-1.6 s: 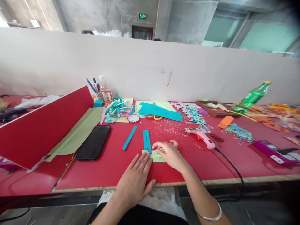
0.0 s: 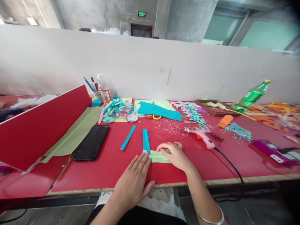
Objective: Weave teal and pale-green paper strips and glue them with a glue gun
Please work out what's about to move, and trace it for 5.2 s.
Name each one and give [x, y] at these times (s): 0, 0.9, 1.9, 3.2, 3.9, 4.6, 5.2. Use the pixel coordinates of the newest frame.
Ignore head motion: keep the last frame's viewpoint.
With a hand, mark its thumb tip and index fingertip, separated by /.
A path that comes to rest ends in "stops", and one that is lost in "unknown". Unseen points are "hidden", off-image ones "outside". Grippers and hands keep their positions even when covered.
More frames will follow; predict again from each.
left hand: [153, 181]/[152, 160] [157, 187]/[152, 161] [151, 183]/[152, 162] [148, 162]/[146, 150] [146, 162]/[147, 155] [145, 163]/[149, 161] [145, 162]/[152, 159]
right hand: [163, 149]/[157, 152] [162, 158]/[157, 159] [157, 160]/[152, 153] [157, 159]/[152, 155] [158, 159]/[152, 156] [158, 159]/[154, 155] [166, 166]/[159, 163]

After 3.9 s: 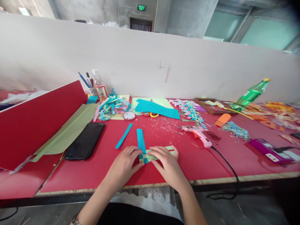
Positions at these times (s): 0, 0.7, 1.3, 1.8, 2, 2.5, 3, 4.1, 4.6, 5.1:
pale-green paper strip: [151, 156] [152, 156] [159, 154] [159, 154] [159, 154] [159, 153] stops
left hand: [141, 161]/[143, 153] [141, 162]/[145, 160] [140, 161]/[148, 157] [140, 162]/[149, 159] [140, 161]/[148, 159] [140, 161]/[147, 157] [142, 163]/[146, 157] [138, 177]/[143, 164] stops
right hand: [154, 158]/[148, 155] [154, 158]/[150, 154] [162, 165]/[155, 162] [160, 165]/[154, 158] [161, 165]/[154, 160] [161, 167]/[154, 162] [161, 167]/[154, 161] [159, 166]/[150, 159] [160, 165]/[151, 159] [171, 165]/[164, 158]

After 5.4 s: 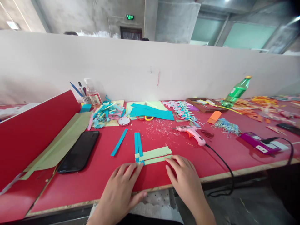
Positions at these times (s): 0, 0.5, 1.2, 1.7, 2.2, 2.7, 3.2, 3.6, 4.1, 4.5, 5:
pale-green paper strip: [153, 151] [149, 153] [142, 155] [146, 154] [147, 153] [146, 154] [146, 154] [146, 155] [146, 154] [150, 153] [150, 153]
pale-green paper strip: [155, 155] [149, 156] [146, 158] [146, 158] [149, 158] [148, 158] [148, 158] [148, 158] [148, 157] [152, 157] [151, 156]
pale-green paper strip: [155, 161] [149, 161] stops
right hand: [170, 165]/[165, 159] [149, 159]/[145, 153] [149, 158]/[145, 159] [145, 155]/[149, 159] [150, 154]/[153, 156] [145, 159]/[141, 153] [145, 159]/[142, 155] [146, 159]/[142, 156] [147, 159]/[143, 155] [155, 157]/[153, 153] [158, 158]/[154, 158]

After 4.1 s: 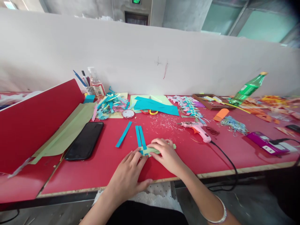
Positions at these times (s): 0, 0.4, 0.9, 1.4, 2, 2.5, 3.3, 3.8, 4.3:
teal paper strip: [139, 139] [139, 139] [139, 139] [139, 139] [138, 139] [138, 140] [137, 130] [137, 132] [138, 139]
pale-green paper strip: [151, 147] [155, 147] [155, 146] [158, 145] [158, 145] [158, 145] [158, 145] [159, 143] [159, 143]
pale-green paper strip: [152, 150] [155, 150] [155, 149] [157, 149] stops
left hand: [151, 180]/[148, 158] [149, 184]/[147, 158] [148, 185]/[148, 158] [149, 183]/[149, 158] [153, 183]/[150, 157] [152, 181]/[150, 156] [149, 153]/[148, 138] [147, 154]/[145, 139] [144, 155]/[147, 141]
right hand: [151, 152]/[148, 148] [160, 150]/[157, 147] [163, 151]/[159, 151] [161, 159]/[154, 153] [162, 162]/[155, 154] [163, 162]/[155, 155] [162, 163]/[155, 155] [144, 158]/[148, 141] unknown

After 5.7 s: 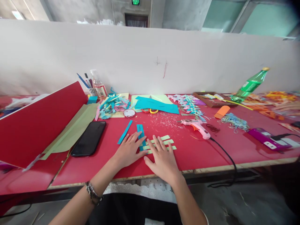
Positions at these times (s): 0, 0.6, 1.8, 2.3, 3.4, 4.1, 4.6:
pale-green paper strip: [158, 140] [158, 140] [156, 141] [156, 140] [157, 140] [156, 141] [152, 142]
pale-green paper strip: [158, 145] [158, 145] [154, 145] [151, 147] [153, 149] stops
left hand: [146, 151]/[146, 138] [142, 153]/[143, 143] [141, 154]/[143, 147] [141, 155]/[143, 155] [142, 155]/[143, 147] stops
right hand: [145, 157]/[148, 140] [145, 156]/[147, 140] [156, 153]/[151, 145] [150, 154]/[147, 147] [151, 154]/[149, 142] [157, 143]/[154, 138] [146, 136]/[154, 142]

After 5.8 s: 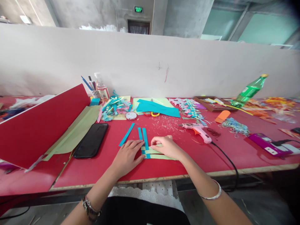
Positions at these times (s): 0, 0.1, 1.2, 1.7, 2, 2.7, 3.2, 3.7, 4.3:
left hand: [144, 155]/[146, 143] [144, 155]/[146, 142] [143, 155]/[144, 149] [143, 155]/[144, 147] [142, 155]/[145, 147] [142, 155]/[143, 142] [143, 155]/[145, 143] [142, 155]/[143, 145] [142, 155]/[145, 146]
right hand: [151, 146]/[152, 147] [151, 147]/[152, 148] [166, 144]/[164, 145] [168, 145]/[165, 142] [160, 150]/[157, 147] [151, 161]/[148, 143] [151, 159]/[147, 148] [154, 155]/[151, 146] [161, 158]/[159, 152]

